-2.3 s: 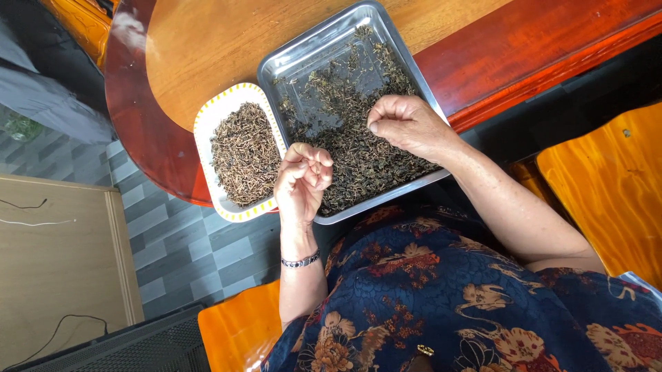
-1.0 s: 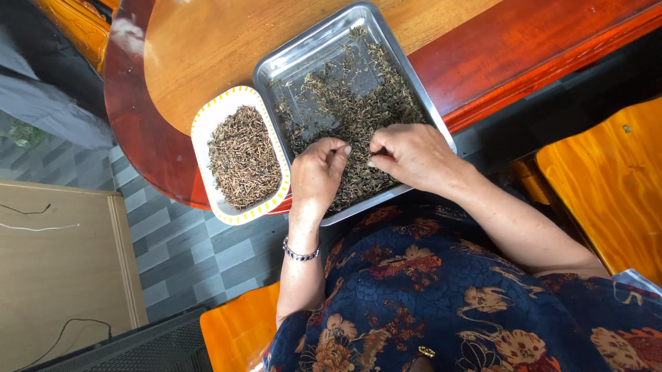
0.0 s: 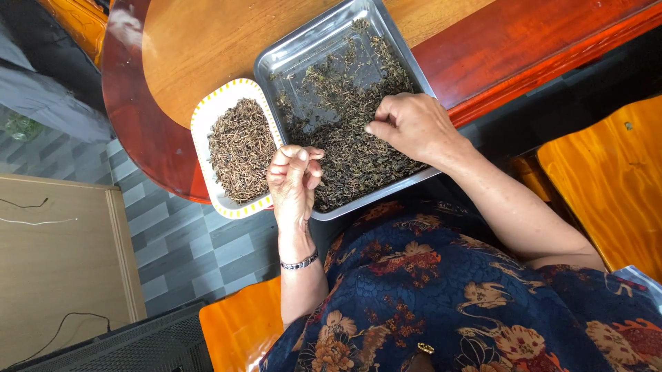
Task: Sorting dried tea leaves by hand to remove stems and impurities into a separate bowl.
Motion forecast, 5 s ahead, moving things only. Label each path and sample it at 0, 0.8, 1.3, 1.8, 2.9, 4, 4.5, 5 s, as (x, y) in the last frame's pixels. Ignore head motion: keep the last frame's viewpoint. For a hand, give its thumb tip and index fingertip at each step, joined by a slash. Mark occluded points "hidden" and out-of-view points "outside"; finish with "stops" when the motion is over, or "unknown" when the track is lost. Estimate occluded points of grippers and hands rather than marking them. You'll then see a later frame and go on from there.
left hand: (302, 150)/(303, 153) (308, 155)/(303, 151) (310, 157)/(306, 153) (311, 159)/(307, 155) (316, 161)/(315, 155) (320, 161)/(319, 155) (307, 150)/(307, 141) (327, 142)/(327, 135)
right hand: (374, 127)/(377, 127) (383, 145)/(378, 145) (383, 154)/(381, 146) (379, 150)/(378, 148) (394, 110)/(392, 101) (378, 127)/(384, 131) (389, 101)/(386, 113) (392, 135)/(385, 133)

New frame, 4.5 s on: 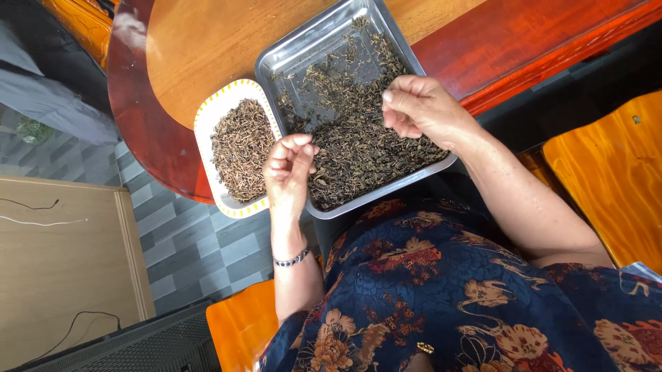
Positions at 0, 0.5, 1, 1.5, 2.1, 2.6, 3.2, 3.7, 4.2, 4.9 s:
left hand: (308, 148)/(308, 140) (328, 139)/(328, 133) (337, 140)/(341, 142) (328, 137)/(330, 140) (297, 142)/(299, 133) (317, 140)/(320, 129) (337, 144)/(340, 145) (374, 151)/(377, 143) (361, 147)/(366, 150) (335, 145)/(337, 150)
right hand: (389, 98)/(386, 110) (393, 131)/(386, 130) (384, 124)/(383, 130) (382, 109)/(385, 119) (388, 119)/(380, 117) (377, 125)/(369, 128) (381, 108)/(383, 117) (391, 96)/(392, 103) (387, 139)/(375, 143) (382, 121)/(381, 128)

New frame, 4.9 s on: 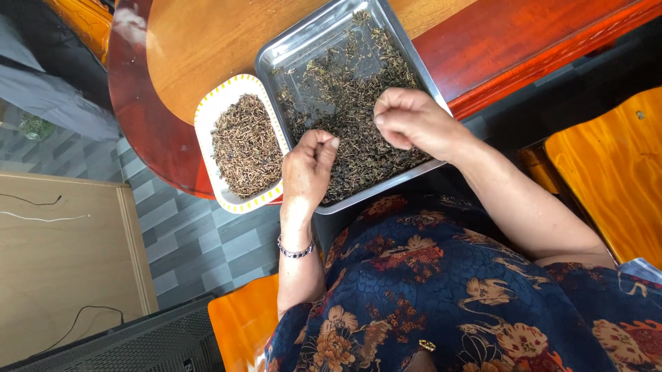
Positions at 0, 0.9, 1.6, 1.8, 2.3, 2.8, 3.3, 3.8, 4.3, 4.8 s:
small bunch of tea stems: hidden hidden hidden (388, 133) hidden hidden hidden (390, 112) (329, 128) (275, 142)
left hand: (333, 143)/(335, 148) (332, 156)/(332, 148) (333, 161)/(334, 154) (338, 154)/(342, 147) (344, 152)/(346, 146) (337, 140)/(335, 142) (332, 141)/(333, 139) (291, 140)/(295, 135) (328, 133)/(335, 124) (319, 136)/(331, 128)
right hand: (380, 118)/(379, 126) (357, 141)/(360, 145) (364, 126)/(360, 128) (371, 116)/(367, 120) (385, 99)/(377, 105) (365, 119)/(352, 120) (365, 111)/(360, 115) (378, 97)/(372, 92) (323, 148)/(315, 141) (324, 168)/(316, 131)

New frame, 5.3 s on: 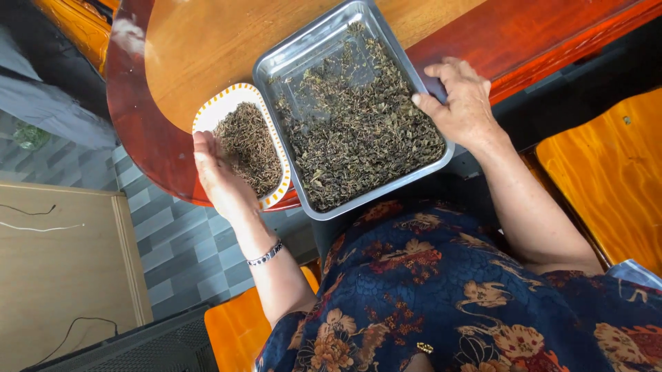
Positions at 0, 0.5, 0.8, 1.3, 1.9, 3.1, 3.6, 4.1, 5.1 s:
left hand: (199, 146)/(202, 133) (279, 161)/(242, 144) (327, 192)/(310, 170) (333, 189)/(323, 174) (330, 189)/(321, 176) unknown
right hand: (419, 100)/(427, 72) (416, 113)/(418, 80) (370, 95)/(368, 82) (330, 103)/(359, 114) (326, 110)/(333, 127) (374, 134)/(370, 137) (394, 121)/(385, 110) (374, 129)/(371, 133) (388, 105)/(393, 121)

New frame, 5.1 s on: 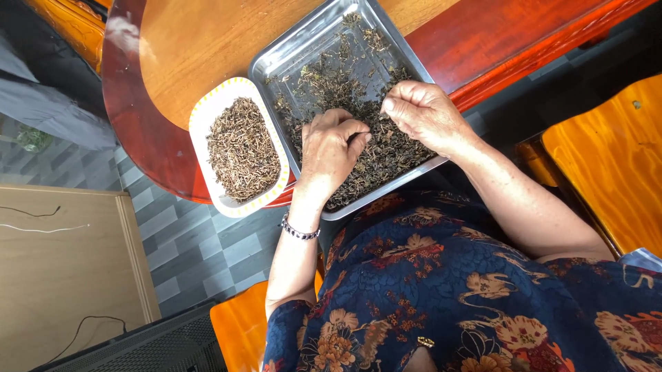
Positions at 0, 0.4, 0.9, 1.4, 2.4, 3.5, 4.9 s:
left hand: (368, 134)/(368, 133) (353, 128)/(350, 133) (316, 147)/(314, 149) (313, 149)/(311, 152) (312, 156)/(312, 145) (332, 148)/(325, 140) (316, 161)/(312, 160)
right hand: (384, 99)/(390, 115) (386, 95)/(392, 113) (382, 111)/(385, 107) (376, 130)/(376, 132) (368, 135)/(366, 143) (368, 115)/(374, 120) (363, 134)/(361, 137)

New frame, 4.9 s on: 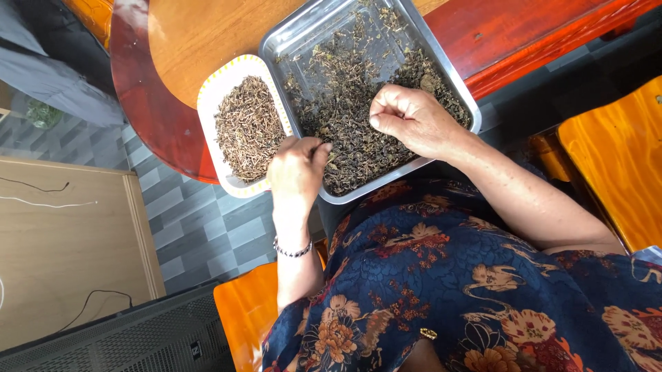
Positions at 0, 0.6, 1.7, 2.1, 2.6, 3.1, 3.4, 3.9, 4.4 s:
left hand: (326, 146)/(322, 145) (330, 139)/(330, 143) (321, 137)/(321, 137) (337, 137)/(332, 129) (326, 135)/(330, 133) (321, 134)/(325, 142) (315, 135)/(321, 131) (319, 137)/(319, 135) (310, 135)/(309, 141)
right hand: (376, 120)/(374, 123) (389, 72)/(381, 76) (329, 111)/(339, 119) (365, 127)/(360, 128) (368, 119)/(363, 122) (378, 93)/(378, 100) (374, 111)/(365, 109) (366, 111)/(361, 114) (373, 97)/(369, 96)

